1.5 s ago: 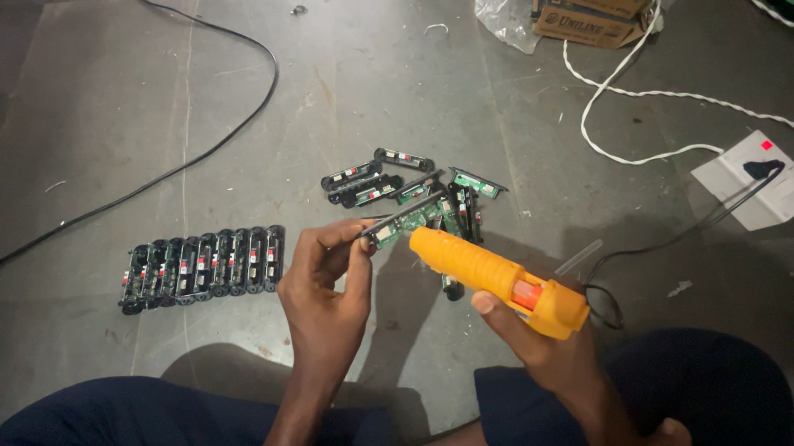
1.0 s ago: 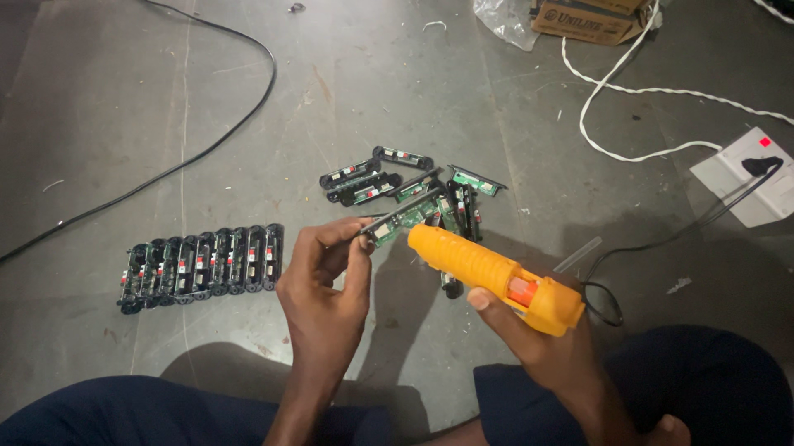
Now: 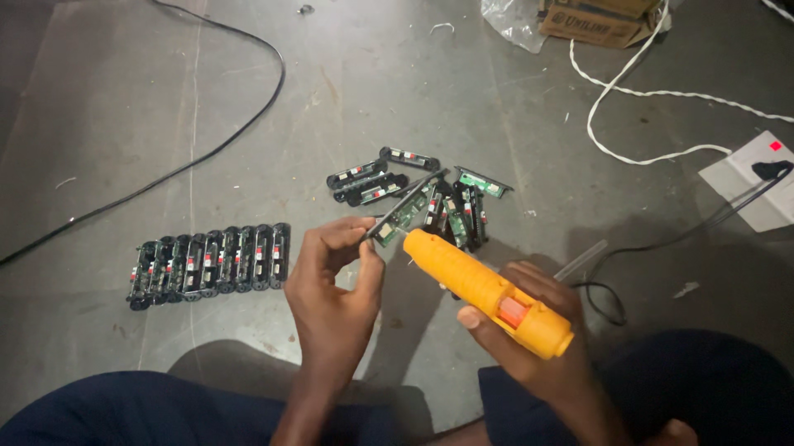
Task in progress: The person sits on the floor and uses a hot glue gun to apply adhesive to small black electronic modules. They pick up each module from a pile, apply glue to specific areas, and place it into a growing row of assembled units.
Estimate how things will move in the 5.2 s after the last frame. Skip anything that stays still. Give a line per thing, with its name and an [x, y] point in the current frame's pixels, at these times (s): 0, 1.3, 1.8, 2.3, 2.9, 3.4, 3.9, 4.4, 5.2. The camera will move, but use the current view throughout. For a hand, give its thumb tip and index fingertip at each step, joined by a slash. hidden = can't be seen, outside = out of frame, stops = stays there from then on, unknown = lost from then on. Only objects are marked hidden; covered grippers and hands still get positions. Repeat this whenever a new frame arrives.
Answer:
yellow hot glue gun: [488, 292] [486, 289] [489, 285] [576, 242] [542, 248] [531, 236] [499, 252] [525, 245] [529, 242]
black module with green circuit board: [401, 213] [405, 219] [401, 216] [388, 212] [379, 221] [413, 255] [421, 265] [441, 237] [405, 230]
left hand: [371, 245]/[357, 235] [379, 249]/[367, 239] [372, 244]/[358, 235] [355, 237]/[345, 227] [342, 244]/[344, 224] [369, 248]/[383, 237] [375, 247]/[381, 247] [450, 286]/[449, 270] [381, 259]/[375, 246]
right hand: [462, 314]/[489, 311] [460, 311]/[491, 301] [465, 303]/[490, 298] [549, 260]/[546, 256] [533, 263]/[513, 271] [497, 265]/[503, 259] [468, 281]/[476, 258] [485, 266]/[499, 252] [493, 263]/[496, 243]

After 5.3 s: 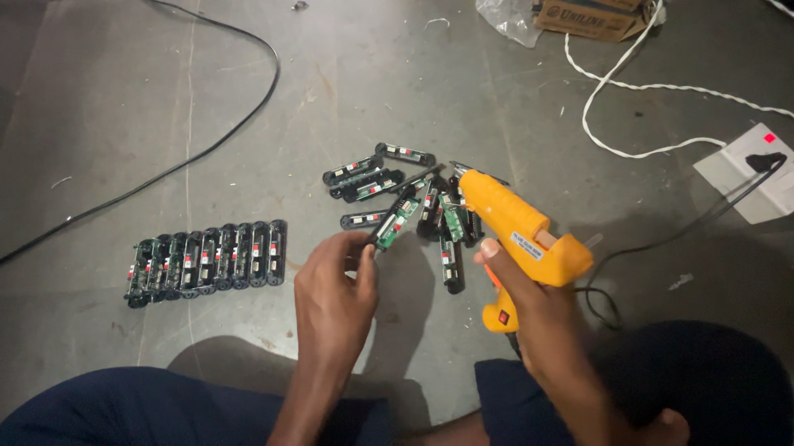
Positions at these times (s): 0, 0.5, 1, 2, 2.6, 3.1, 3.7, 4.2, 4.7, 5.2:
yellow hot glue gun: [524, 229] [475, 263] [480, 268] [467, 281] [464, 287] [470, 285] [479, 283] [505, 287] [557, 238] [535, 250]
black module with green circuit board: [396, 221] [384, 215] [387, 216] [404, 218] [405, 218] [400, 213] [402, 211] [389, 205] stops
left hand: [370, 247]/[366, 234] [351, 227]/[346, 221] [345, 228]/[343, 216] [365, 238]/[364, 228] [367, 242]/[365, 228] [360, 239]/[358, 227] [359, 237]/[355, 225] [348, 232]/[342, 225] [347, 230]/[341, 222] [347, 228]/[343, 217]
right hand: [490, 248]/[492, 231] [461, 290]/[453, 290] [463, 302]/[464, 288] [450, 306]/[460, 285] [443, 312]/[472, 295] [450, 313]/[470, 296] [463, 313]/[470, 292] [495, 315]/[487, 299] [540, 257]/[527, 255] [521, 272]/[513, 272]

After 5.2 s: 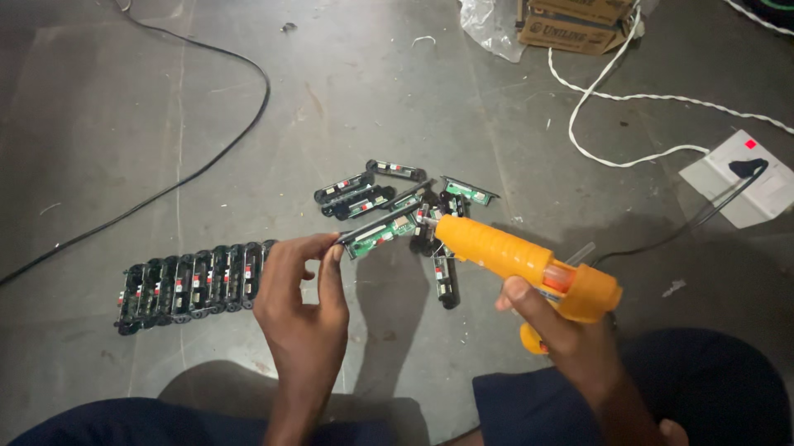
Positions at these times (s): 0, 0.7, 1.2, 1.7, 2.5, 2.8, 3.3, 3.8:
yellow hot glue gun: [528, 264] [512, 265] [507, 269] [506, 272] [501, 273] [501, 267] [521, 261] [530, 247]
right hand: [515, 287]/[508, 287] [498, 296]/[504, 281] [491, 301]/[499, 289] [486, 299]/[494, 292] [481, 296]/[492, 290] [485, 299]/[498, 296] [507, 290]/[508, 279] [506, 274]/[518, 274]

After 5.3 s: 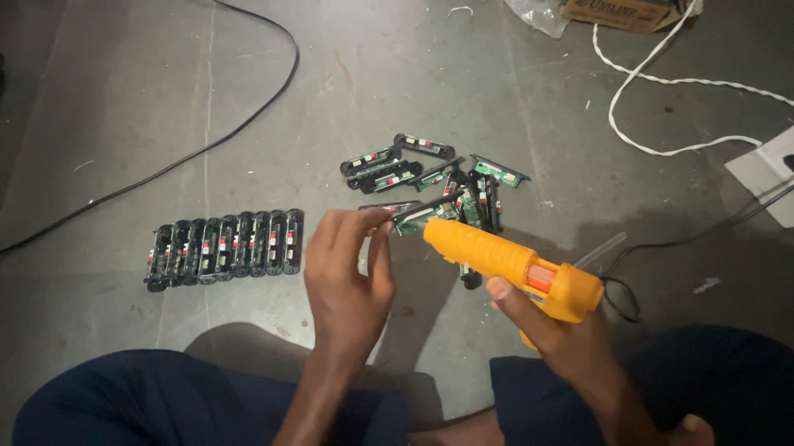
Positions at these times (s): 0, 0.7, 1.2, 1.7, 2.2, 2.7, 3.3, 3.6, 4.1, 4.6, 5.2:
yellow hot glue gun: [514, 265] [510, 270] [511, 267] [513, 264] [522, 259] [525, 252] [521, 255] [522, 249] [533, 261] [539, 253] [502, 274]
black module with green circuit board: [424, 214] [427, 220] [430, 217] [428, 219] [424, 220] [423, 212] [425, 217] [426, 222] [402, 206] [408, 206] [422, 213]
left hand: [384, 227]/[384, 214] [387, 235]/[387, 218] [390, 235]/[390, 222] [390, 234]/[390, 221] [384, 230]/[384, 219] [380, 223]/[377, 211] [384, 226]/[379, 214] [381, 227]/[381, 214] [357, 217]/[354, 207] [367, 222]/[364, 211] [383, 232]/[381, 215]
right hand: [497, 300]/[497, 280] [490, 310]/[486, 286] [496, 300]/[498, 283] [497, 309]/[488, 287] [509, 302]/[496, 282] [513, 294]/[499, 273] [506, 287]/[512, 276] [508, 270]/[507, 278] [529, 282]/[516, 276] [525, 275]/[511, 268] [488, 301]/[495, 284]

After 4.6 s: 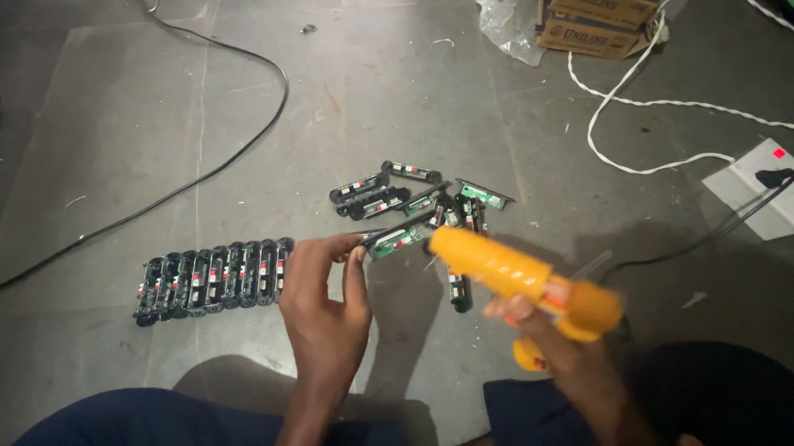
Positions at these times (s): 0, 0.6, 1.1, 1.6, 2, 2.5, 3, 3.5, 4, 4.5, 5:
yellow hot glue gun: [527, 278] [492, 299] [488, 300] [486, 307] [491, 306] [494, 303] [477, 311] [555, 267] [534, 272] [521, 277] [513, 284]
black module with green circuit board: [397, 237] [410, 242] [416, 247] [417, 249] [416, 250] [416, 251] [396, 239] [389, 230] [390, 228] [394, 233] [410, 240]
left hand: [357, 253]/[354, 242] [373, 262]/[370, 247] [377, 269]/[380, 251] [381, 271]/[380, 250] [379, 271]/[380, 253] [380, 267]/[379, 252] [360, 256]/[354, 245] [349, 251]/[346, 243] [349, 252]/[346, 242] [357, 252]/[354, 247] [375, 264]/[372, 249]
right hand: [514, 299]/[501, 292] [479, 327]/[485, 309] [471, 331]/[481, 313] [464, 332]/[475, 318] [472, 332]/[485, 316] [475, 331]/[487, 310] [469, 344]/[481, 334] [543, 281]/[525, 283] [520, 296]/[515, 291] [508, 303]/[506, 289] [493, 310]/[500, 299]

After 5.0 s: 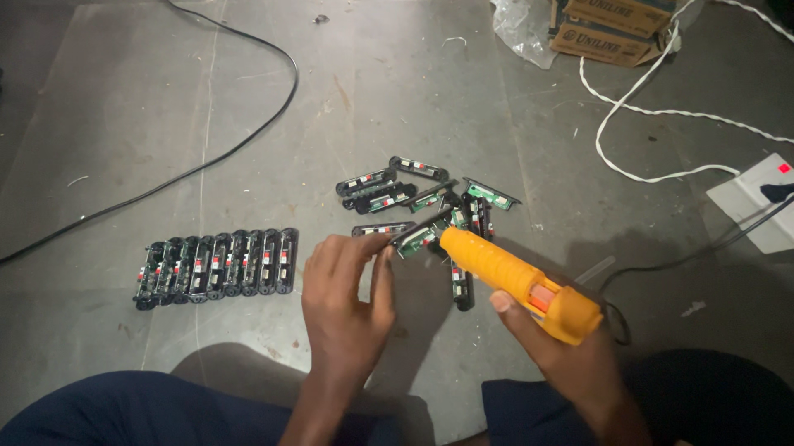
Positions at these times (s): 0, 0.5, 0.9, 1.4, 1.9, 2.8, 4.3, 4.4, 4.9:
yellow hot glue gun: [520, 281] [513, 285] [512, 285] [516, 283] [517, 283] [501, 294] [600, 254] [589, 256] [570, 259]
black module with green circuit board: [422, 232] [428, 237] [425, 234] [421, 229] [420, 230] [334, 260] [298, 264] stops
black module with green circuit board: [383, 229] [383, 229] [383, 229] [383, 229] [383, 229] [383, 229] [383, 229] [383, 229] [398, 265]
left hand: [385, 255]/[383, 239] [395, 262]/[394, 245] [390, 257]/[388, 241] [382, 251]/[377, 238] [380, 252]/[378, 237] [324, 287]/[324, 287] [362, 243]/[355, 223] [374, 241]/[371, 217] [403, 274]/[385, 264]
right hand: [499, 306]/[506, 296] [490, 304]/[506, 290] [490, 305]/[507, 294] [494, 303]/[510, 294] [494, 303]/[511, 288] [475, 313]/[497, 290] [576, 273]/[572, 266] [563, 276]/[564, 267] [537, 275]/[550, 279]

